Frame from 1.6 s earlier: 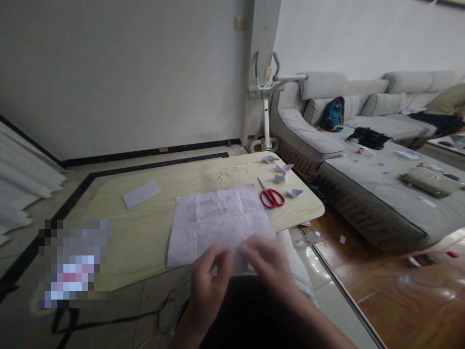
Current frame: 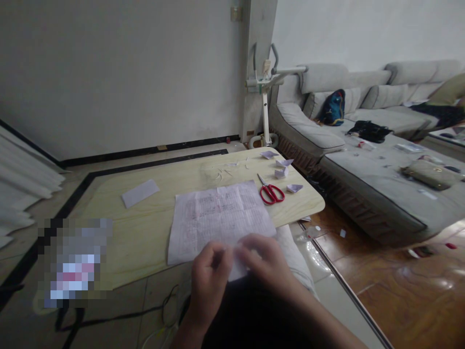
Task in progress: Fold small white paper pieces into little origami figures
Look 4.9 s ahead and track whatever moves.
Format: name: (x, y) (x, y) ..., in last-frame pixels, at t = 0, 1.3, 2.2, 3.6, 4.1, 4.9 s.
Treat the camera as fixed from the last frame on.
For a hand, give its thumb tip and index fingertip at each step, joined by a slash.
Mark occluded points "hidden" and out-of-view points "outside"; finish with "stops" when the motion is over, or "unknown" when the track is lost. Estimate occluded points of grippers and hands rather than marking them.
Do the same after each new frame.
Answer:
small folded white paper piece: (238, 264) (240, 260) (241, 248) (242, 239) (244, 237) (245, 265)
left hand: (228, 246)/(231, 257) (233, 245)/(238, 251) (244, 243)/(245, 254) (239, 240)/(239, 243) (238, 241)/(240, 243) (242, 266)/(237, 292)
right hand: (237, 248)/(237, 255) (244, 244)/(246, 254) (245, 236)/(249, 244) (249, 230)/(250, 235) (252, 229)/(253, 234) (244, 248)/(247, 251)

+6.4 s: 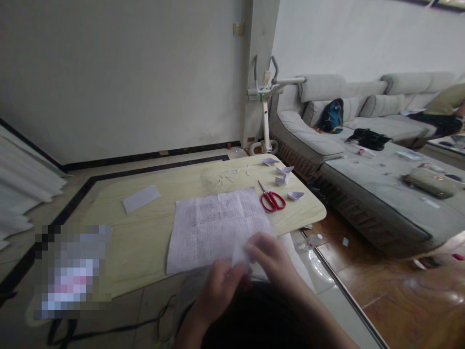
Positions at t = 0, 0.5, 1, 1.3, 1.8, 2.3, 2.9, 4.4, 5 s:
small folded white paper piece: (240, 255) (243, 258) (243, 255) (243, 258) (239, 245) (242, 253) (245, 250) (237, 257) (233, 253)
left hand: (245, 259)/(248, 280) (243, 256)/(246, 278) (238, 250)/(240, 256) (237, 251)/(238, 263) (228, 247)/(224, 235) (246, 258)/(242, 247) (243, 259)/(242, 249) (232, 252)/(239, 257) (225, 248)/(236, 241)
right hand: (245, 245)/(249, 252) (245, 251)/(243, 250) (248, 246)/(250, 252) (244, 247)/(247, 255) (244, 247)/(248, 257) (246, 253)/(250, 261) (247, 257)/(254, 263) (242, 255)/(243, 259) (237, 261)/(232, 247)

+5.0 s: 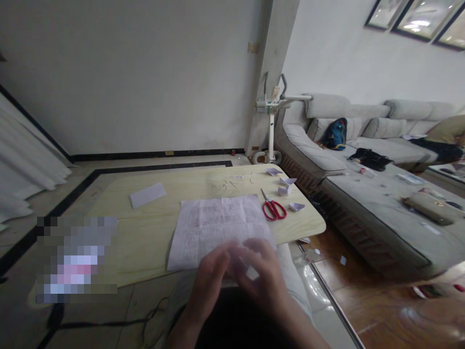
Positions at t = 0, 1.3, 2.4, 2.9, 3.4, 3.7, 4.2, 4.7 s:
left hand: (228, 250)/(237, 245) (232, 254)/(234, 258) (232, 254)/(235, 253) (232, 253)/(236, 256) (234, 255)/(236, 256) (232, 254)/(235, 255) (229, 252)/(234, 257) (231, 251)/(235, 253)
right hand: (237, 264)/(234, 250) (246, 255)/(248, 257) (244, 258)/(237, 251) (244, 257)/(244, 262) (246, 258)/(244, 261) (244, 263)/(237, 261) (244, 269)/(231, 262) (245, 267)/(233, 260)

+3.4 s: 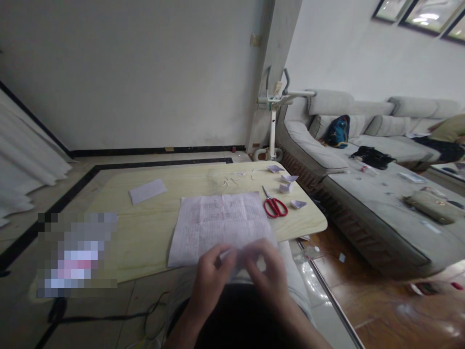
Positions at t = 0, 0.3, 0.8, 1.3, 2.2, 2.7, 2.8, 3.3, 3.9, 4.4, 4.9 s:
small folded white paper piece: (234, 255) (235, 257) (234, 260) (235, 260) (236, 260) (234, 268) (235, 268) (236, 267) (236, 275) (236, 278) (241, 276)
left hand: (235, 251)/(237, 253) (233, 251)/(236, 252) (230, 248)/(235, 254) (231, 248)/(235, 249) (234, 250)/(241, 248) (231, 253)/(238, 249) (232, 253)/(239, 251) (239, 255)/(245, 256) (241, 260)/(246, 268) (241, 260)/(249, 275) (242, 262)/(252, 261)
right hand: (247, 255)/(245, 258) (245, 260)/(238, 258) (245, 265)/(232, 259) (246, 264)/(234, 257) (242, 264)/(239, 262) (243, 258)/(241, 250) (243, 258)/(244, 250) (245, 254)/(245, 257) (243, 260)/(242, 264) (242, 261)/(242, 269) (245, 259)/(242, 264)

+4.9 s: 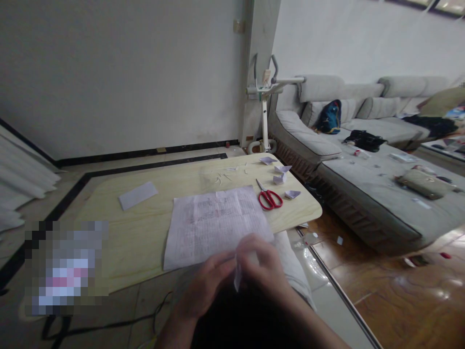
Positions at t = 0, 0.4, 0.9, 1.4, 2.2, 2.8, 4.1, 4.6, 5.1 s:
small folded white paper piece: (238, 271) (237, 258) stops
left hand: (238, 258)/(248, 256) (241, 256)/(244, 252) (241, 249)/(245, 251) (242, 249)/(242, 259) (240, 249)/(241, 261) (240, 252)/(241, 259) (245, 250)/(240, 267) (243, 253)/(243, 272) (237, 256)/(235, 279)
right hand: (241, 254)/(237, 260) (241, 250)/(239, 257) (241, 247)/(239, 257) (239, 245)/(242, 256) (240, 245)/(242, 256) (240, 245)/(242, 256) (238, 247)/(242, 255) (238, 247)/(243, 257) (236, 252)/(244, 261)

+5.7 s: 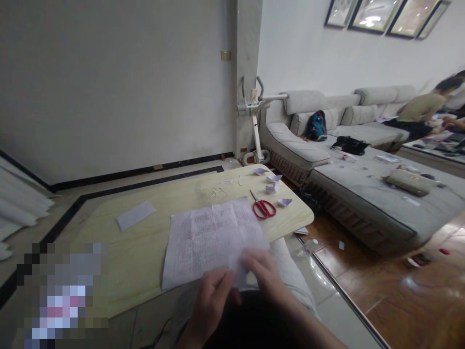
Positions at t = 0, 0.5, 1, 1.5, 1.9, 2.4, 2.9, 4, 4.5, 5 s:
small folded white paper piece: (238, 270) (237, 270) (231, 264) (234, 266) (233, 270) (237, 273) (237, 274) (231, 272) (228, 265) (234, 264)
left hand: (236, 270)/(237, 298) (229, 266)/(232, 278) (236, 270)/(233, 254) (232, 267)/(234, 273) (233, 270)/(238, 274) (238, 275)/(245, 278) (239, 278)/(243, 287) (226, 271)/(234, 278) (228, 268)/(233, 270) (237, 270)/(244, 270)
right hand: (241, 257)/(249, 275) (239, 257)/(247, 270) (235, 257)/(236, 267) (240, 256)/(241, 261) (240, 263)/(239, 268) (243, 267)/(240, 272) (242, 269)/(238, 274) (237, 271)/(236, 274) (242, 281)/(222, 272) (237, 265)/(232, 266)

